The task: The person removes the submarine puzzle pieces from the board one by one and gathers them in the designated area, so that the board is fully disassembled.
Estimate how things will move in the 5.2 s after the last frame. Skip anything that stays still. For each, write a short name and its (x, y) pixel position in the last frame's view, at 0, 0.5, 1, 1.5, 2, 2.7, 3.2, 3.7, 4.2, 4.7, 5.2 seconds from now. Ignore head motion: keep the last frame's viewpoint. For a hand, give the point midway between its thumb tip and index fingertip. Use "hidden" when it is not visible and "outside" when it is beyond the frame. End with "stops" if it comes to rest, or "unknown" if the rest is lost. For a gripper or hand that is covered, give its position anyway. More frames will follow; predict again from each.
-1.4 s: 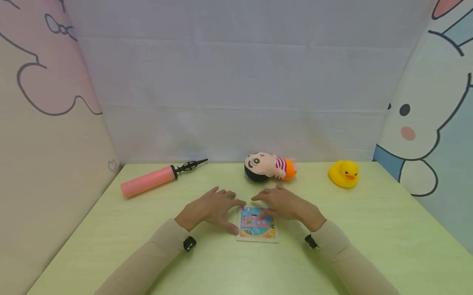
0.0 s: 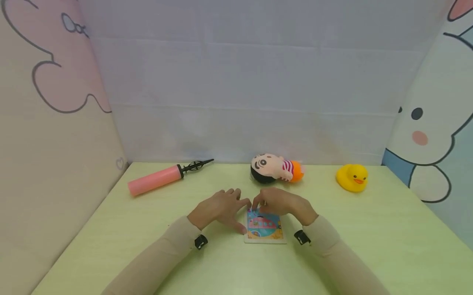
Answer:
blue and lilac corner puzzle piece: (252, 215) (252, 215) (252, 215) (252, 212) (253, 212) (253, 211) (252, 212) (255, 214) (258, 215) (274, 210) (287, 208)
right hand: (256, 211) (255, 211) (253, 212) (253, 213) (252, 216) (252, 215) (252, 209) (253, 218) (257, 210) (272, 204) (283, 203)

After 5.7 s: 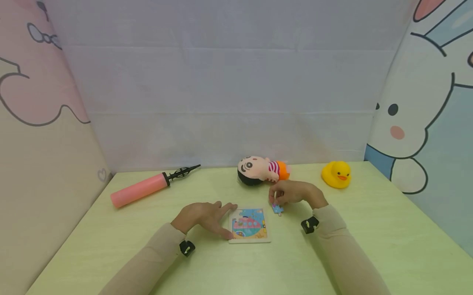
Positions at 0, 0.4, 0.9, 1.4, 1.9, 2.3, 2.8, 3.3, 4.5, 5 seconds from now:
blue edge puzzle piece: (248, 212) (248, 212) (248, 212) (248, 212) (248, 212) (248, 212) (247, 213) (246, 211) (272, 204) (282, 203)
right hand: (273, 204) (273, 203) (273, 202) (261, 209) (248, 215) (243, 218) (243, 218) (244, 214) (271, 203) (280, 203)

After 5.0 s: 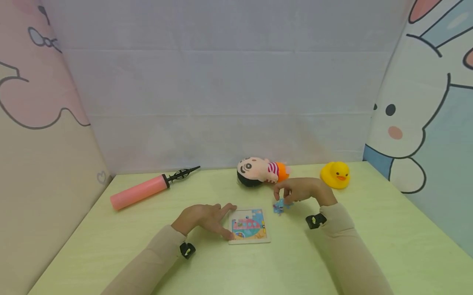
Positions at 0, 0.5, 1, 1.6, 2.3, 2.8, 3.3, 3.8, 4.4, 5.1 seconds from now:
blue edge puzzle piece: (281, 202) (290, 206) (291, 207) stops
right hand: (280, 203) (288, 205) (288, 205) (289, 206) (280, 203) (271, 205) (261, 211) (256, 217) (256, 215) (258, 206)

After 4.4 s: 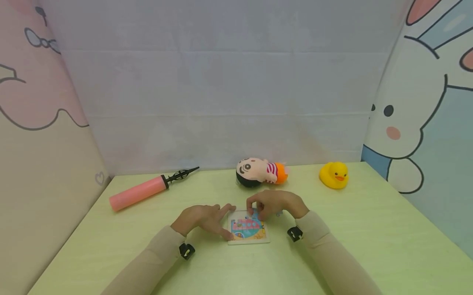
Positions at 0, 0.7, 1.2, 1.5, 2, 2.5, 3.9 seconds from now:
light blue corner puzzle piece: (256, 214) (258, 211) (267, 201) (270, 198) (282, 192) (289, 194) (308, 209)
right hand: (255, 216) (257, 208) (264, 197) (271, 196) (283, 190) (283, 191) (304, 205)

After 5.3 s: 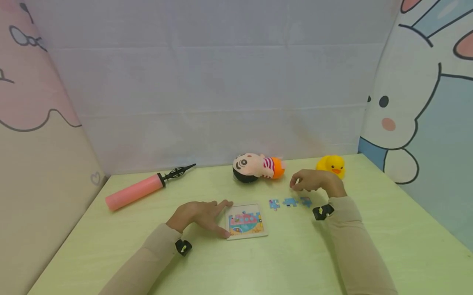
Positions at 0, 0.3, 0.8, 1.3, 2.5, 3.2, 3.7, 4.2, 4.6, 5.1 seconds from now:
pink and blue edge puzzle piece: (234, 220) (234, 220) (234, 220) (234, 220) (234, 220) (236, 220) (238, 217) (258, 213) (268, 215) (276, 218)
right hand: (291, 189) (284, 187) (272, 185) (261, 194) (240, 218) (239, 221) (239, 215) (258, 211) (272, 212) (278, 214)

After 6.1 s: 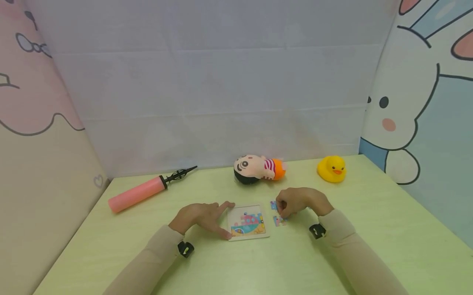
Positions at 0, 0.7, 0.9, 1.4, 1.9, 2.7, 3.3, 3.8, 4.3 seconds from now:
right hand: (283, 216) (271, 214) (267, 215) (254, 221) (249, 223) (249, 224) (249, 223) (247, 220) (245, 221)

